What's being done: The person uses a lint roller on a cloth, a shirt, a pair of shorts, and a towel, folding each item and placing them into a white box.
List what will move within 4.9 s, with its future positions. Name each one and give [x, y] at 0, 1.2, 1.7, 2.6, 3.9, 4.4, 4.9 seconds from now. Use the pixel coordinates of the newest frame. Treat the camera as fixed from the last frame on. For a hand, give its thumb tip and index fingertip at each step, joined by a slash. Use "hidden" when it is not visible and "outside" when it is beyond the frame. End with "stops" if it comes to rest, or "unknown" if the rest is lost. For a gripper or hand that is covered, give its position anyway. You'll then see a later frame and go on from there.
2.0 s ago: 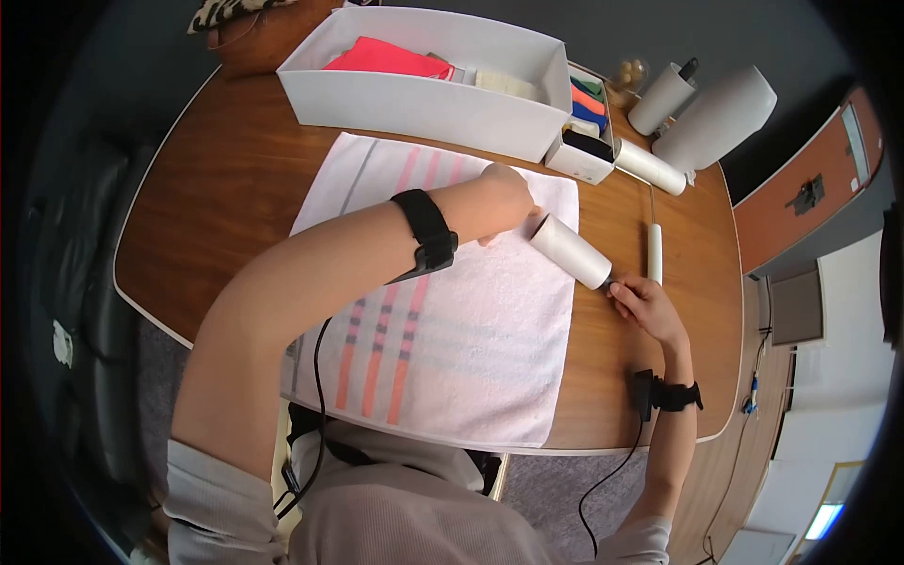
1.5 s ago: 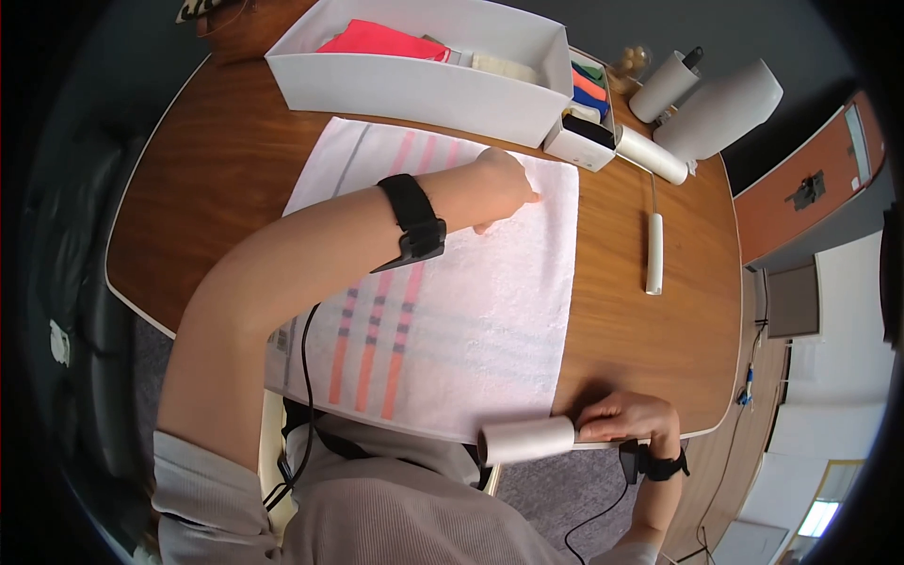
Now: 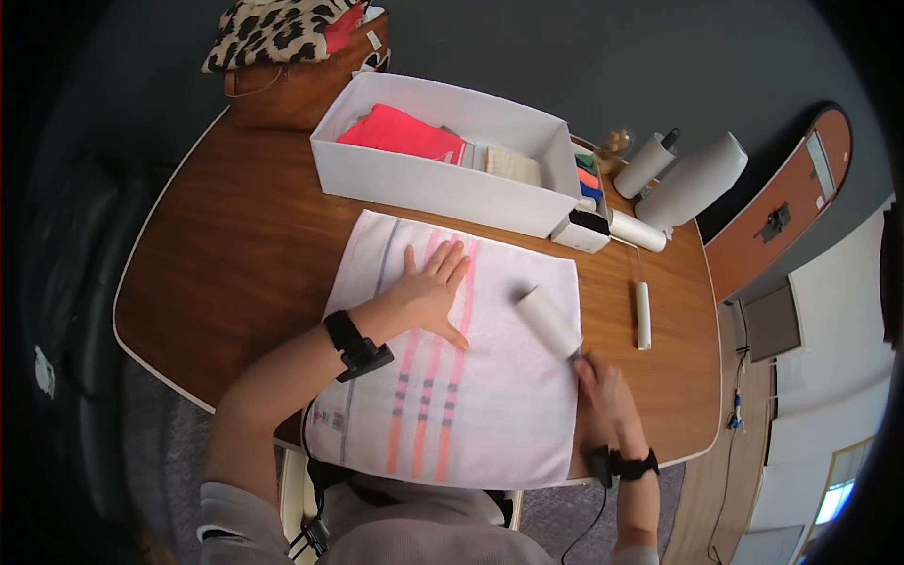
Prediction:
white lint roller with dark handle: [552, 328] [437, 263] [363, 296] [567, 275] [650, 267] [636, 266] [632, 266]
right hand: [579, 365]/[581, 367] [480, 290]/[488, 283] [413, 308]/[419, 302] [590, 311]/[592, 314] [649, 307]/[649, 310] [629, 309]/[633, 312] [566, 419]/[579, 416]

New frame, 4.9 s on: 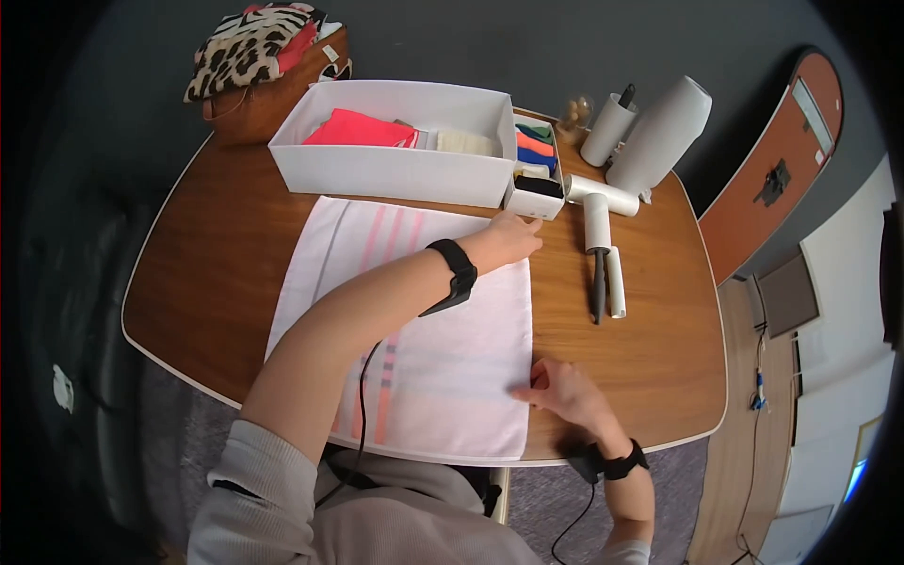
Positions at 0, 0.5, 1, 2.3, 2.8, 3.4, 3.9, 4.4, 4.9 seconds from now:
pale pink striped towel: [412, 331] [447, 299] [670, 258] [413, 329] [425, 331] [422, 332] [413, 328] stops
left hand: [523, 246]/[528, 246] [542, 153]/[544, 151] [546, 25]/[560, 39] unknown
right hand: [516, 390]/[537, 388] [542, 372]/[536, 359] [738, 424]/[693, 340] [472, 339]/[487, 276] [534, 251]/[543, 248] [534, 235]/[542, 228] [534, 369]/[548, 372] [524, 387]/[540, 379] [528, 407]/[540, 395]

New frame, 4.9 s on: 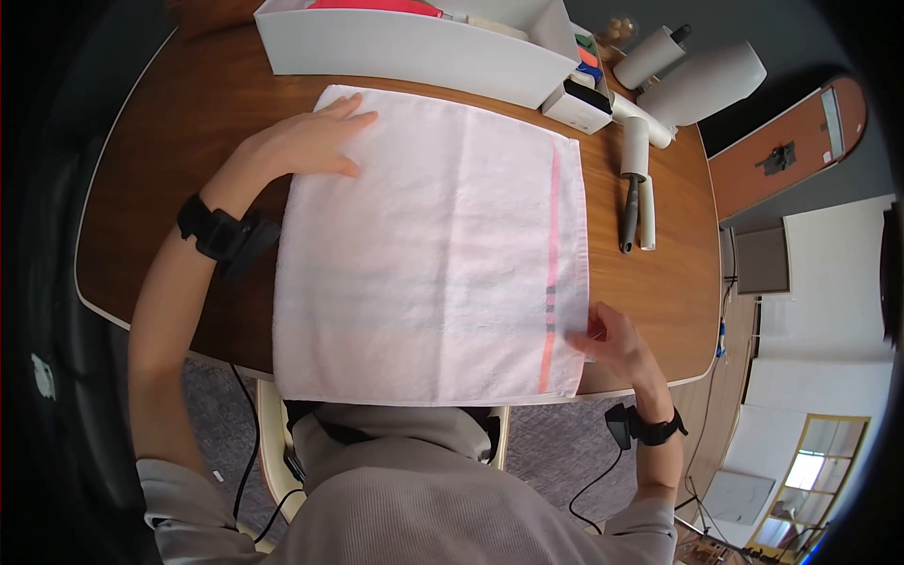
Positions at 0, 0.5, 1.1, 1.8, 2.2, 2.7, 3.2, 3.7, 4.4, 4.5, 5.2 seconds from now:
white lint roller with dark handle: [634, 154] [634, 154] [632, 152] [536, 203] [572, 145] [518, 172] [503, 198] [519, 166] [548, 249] [540, 253] [560, 258]
left hand: [348, 172]/[366, 116] [342, 188]/[367, 114] [340, 228]/[362, 122] [415, 302]/[481, 257] [410, 307]/[479, 275] [409, 310]/[479, 280] [413, 311]/[478, 280] [410, 311]/[477, 278] [435, 252]/[473, 203] [445, 264]/[476, 187] [443, 239]/[487, 187]
right hand: [570, 340]/[580, 326] [568, 356]/[579, 341] [620, 193]/[638, 195] [575, 234]/[572, 229] [603, 176]/[601, 173] [568, 199]/[571, 195] [555, 218]/[558, 209] [561, 200]/[560, 192] [596, 260]/[591, 256] [585, 268]/[580, 263] [607, 274]/[597, 269]

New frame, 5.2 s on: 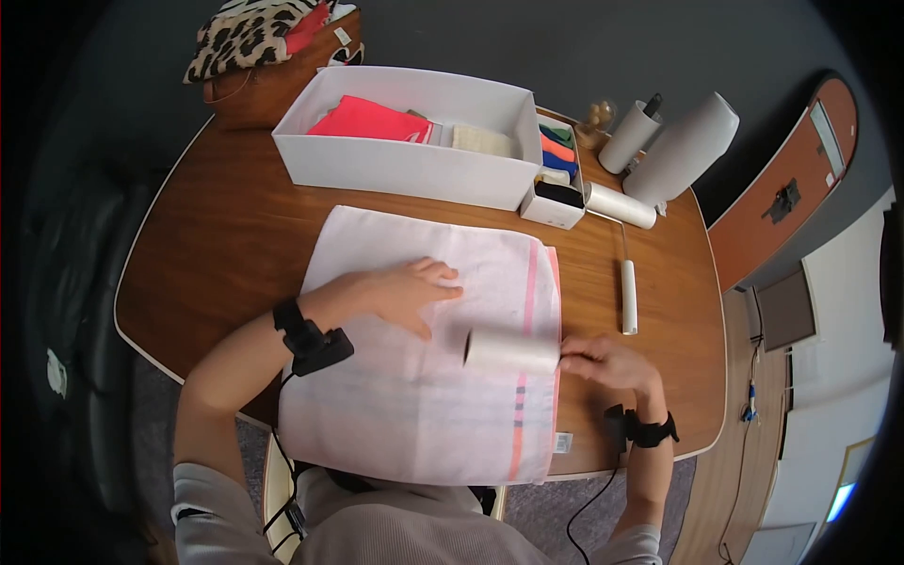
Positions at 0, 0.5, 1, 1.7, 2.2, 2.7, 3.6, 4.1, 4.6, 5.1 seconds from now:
white lint roller with dark handle: [518, 353] [549, 279] [528, 358] [544, 309] [535, 338] [535, 457] [465, 404] [512, 337] [490, 434] [480, 324]
left hand: [420, 337]/[460, 293] [435, 288]/[453, 286] [553, 253]/[527, 238] [528, 275]/[529, 267] [521, 261]/[522, 252] [503, 266]/[523, 256] [532, 245]/[517, 236] [482, 289]/[507, 273] [471, 298]/[490, 267] [462, 296]/[488, 252]
right hand: [563, 365]/[559, 360] [578, 306]/[579, 294] [568, 370]/[561, 368] [582, 329]/[580, 328] [570, 351]/[569, 356] [573, 442]/[566, 437] [506, 409]/[505, 404] [552, 354]/[550, 353] [531, 439]/[529, 433] [522, 342]/[526, 339]

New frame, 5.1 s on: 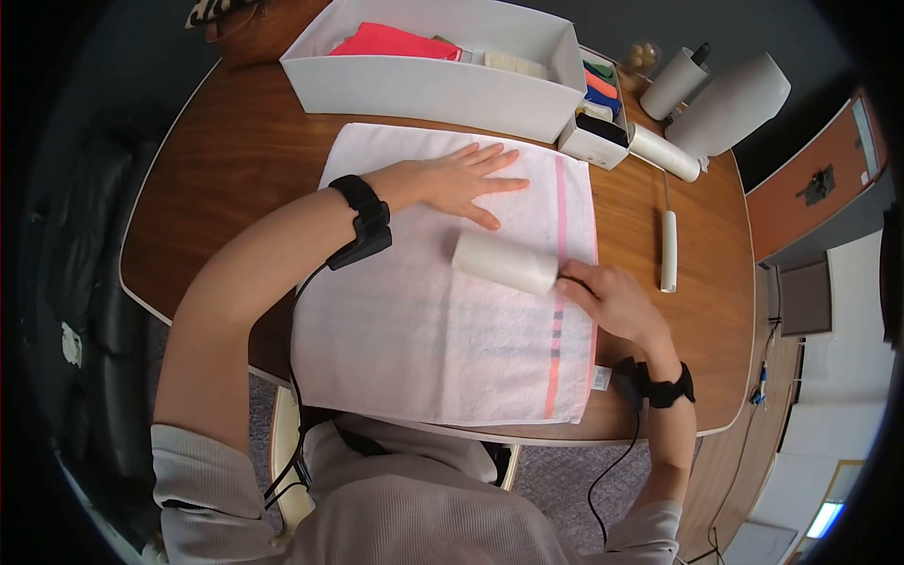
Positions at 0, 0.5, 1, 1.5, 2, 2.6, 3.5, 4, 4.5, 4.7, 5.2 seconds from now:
white lint roller with dark handle: [511, 264] [488, 429] [532, 401] [587, 298] [567, 415] [462, 259] [418, 248] [343, 327] [307, 392] [313, 363] [343, 352]
right hand: [559, 288]/[562, 285] [539, 419]/[540, 412] [576, 399]/[573, 392] [621, 320]/[616, 324] [606, 413]/[600, 411] [507, 289]/[511, 284] [459, 278]/[471, 275] [390, 357]/[397, 342] [346, 409]/[361, 395] [358, 383]/[368, 369] [386, 379]/[393, 360]

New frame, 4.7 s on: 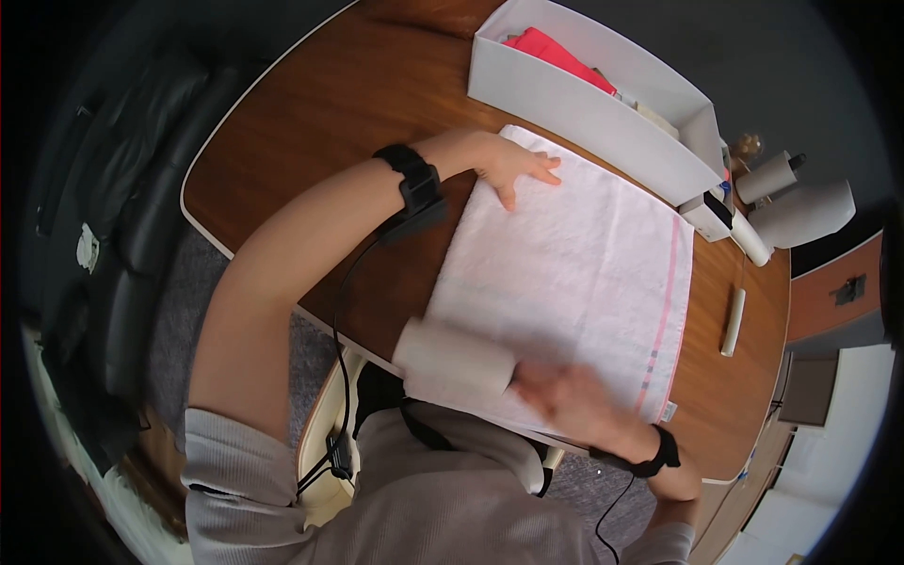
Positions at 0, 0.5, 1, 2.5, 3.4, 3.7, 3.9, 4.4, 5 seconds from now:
white lint roller with dark handle: [462, 362] [486, 354] [534, 356] [625, 237] [530, 287] [572, 167] [570, 171] [525, 184] [481, 227]
right hand: [515, 390]/[521, 377] [531, 388]/[537, 371] [566, 391]/[576, 381] [655, 278]/[653, 278] [580, 306]/[585, 305] [602, 195]/[604, 194] [604, 203]/[608, 198] [564, 211]/[569, 208] [530, 248]/[534, 243]

